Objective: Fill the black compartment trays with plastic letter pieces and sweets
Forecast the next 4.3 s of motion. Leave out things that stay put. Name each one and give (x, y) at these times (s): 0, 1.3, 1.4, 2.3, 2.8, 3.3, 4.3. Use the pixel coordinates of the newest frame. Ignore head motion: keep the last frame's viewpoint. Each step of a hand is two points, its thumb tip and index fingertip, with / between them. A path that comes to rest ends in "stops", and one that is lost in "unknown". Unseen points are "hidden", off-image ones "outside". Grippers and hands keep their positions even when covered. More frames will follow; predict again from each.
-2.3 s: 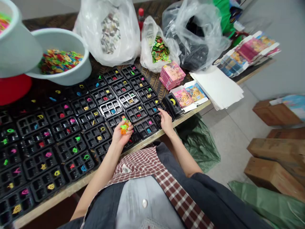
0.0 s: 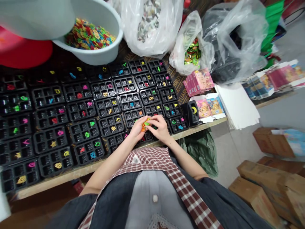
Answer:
handful of colourful plastic pieces: (145, 125) (131, 111) (131, 111) (129, 112) (130, 113) (130, 113) (119, 119)
left hand: (149, 116)/(149, 118) (133, 103)/(133, 104) (133, 103)/(134, 105) (133, 105)/(132, 104) (135, 107)/(133, 104) (134, 102)/(131, 105) (124, 107)/(125, 111)
right hand: (146, 125)/(144, 123) (154, 108)/(153, 108) (153, 109)/(153, 110) (148, 108)/(145, 108) (161, 93)/(160, 94) (152, 101)/(151, 100) (134, 128)/(134, 126)

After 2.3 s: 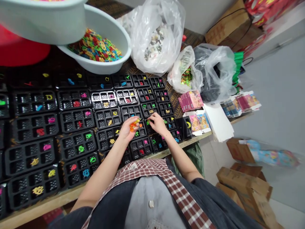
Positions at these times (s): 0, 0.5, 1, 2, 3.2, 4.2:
handful of colourful plastic pieces: (134, 125) (135, 127) (134, 126) (124, 132) (128, 138) (122, 134)
small lime green plastic piece: hidden hidden hidden (138, 140) (134, 146) (134, 146)
left hand: (138, 119)/(137, 117) (141, 121)/(138, 118) (139, 116)/(136, 118) (130, 121)/(129, 124) (131, 131)/(130, 132) (128, 123)/(126, 128)
right hand: (149, 121)/(146, 121) (162, 108)/(161, 108) (153, 114)/(152, 113) (137, 141)/(137, 139) (132, 130)/(130, 131) (127, 125)/(125, 126)

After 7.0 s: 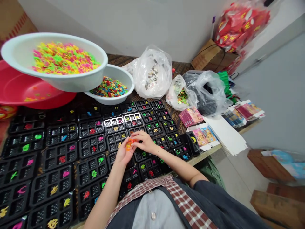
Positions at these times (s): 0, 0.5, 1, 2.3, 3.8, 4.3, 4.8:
handful of colourful plastic pieces: (129, 145) (128, 145) (131, 145) (126, 145) (120, 147) (124, 149) (108, 148)
left hand: (130, 138)/(131, 135) (128, 134)/(133, 138) (130, 134)/(133, 138) (124, 133)/(128, 140) (123, 136)/(122, 130) (125, 136)/(125, 129) (103, 135)/(108, 140)
right hand: (130, 143)/(129, 140) (157, 113)/(156, 111) (131, 145)/(128, 138) (124, 146)/(123, 139) (121, 139)/(123, 141) (121, 141)/(123, 139) (124, 109)/(122, 110)

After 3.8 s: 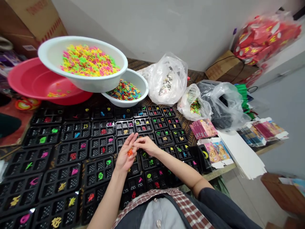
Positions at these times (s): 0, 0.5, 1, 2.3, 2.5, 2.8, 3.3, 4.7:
handful of colourful plastic pieces: (130, 152) (134, 155) (118, 151) (121, 147) (121, 146) (120, 146) (114, 148) (112, 143)
left hand: (134, 141)/(133, 134) (137, 142)/(137, 134) (114, 137)/(119, 143) (122, 140)/(120, 140) (121, 140)/(119, 141) (119, 138)/(119, 140) (111, 137)/(115, 140) (108, 138)/(110, 136)
right hand: (133, 144)/(133, 146) (132, 146)/(134, 144) (136, 113)/(134, 114) (122, 140)/(121, 141) (121, 143)/(122, 145) (117, 142)/(121, 142) (116, 115)/(114, 113) (116, 141)/(114, 139)

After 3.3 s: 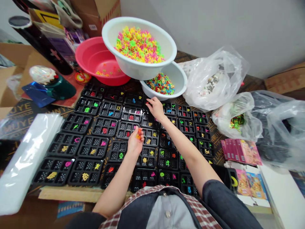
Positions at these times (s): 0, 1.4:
right hand: (146, 105)/(144, 102) (141, 130)/(140, 127)

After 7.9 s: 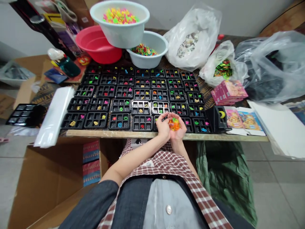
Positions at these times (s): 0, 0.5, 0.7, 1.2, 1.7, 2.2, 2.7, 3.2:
handful of colourful plastic pieces: (174, 124) (159, 125) (153, 122) (138, 114) (130, 108) (121, 113) (127, 108) (124, 104)
left hand: (170, 119)/(169, 113) (161, 118)/(162, 116) unknown
right hand: (179, 116)/(175, 116) (162, 118)/(154, 116) (146, 119)/(140, 116) (141, 108)/(141, 105) (134, 98)/(135, 104) (131, 112)/(131, 111) (131, 99)/(130, 102) (129, 100)/(128, 96)

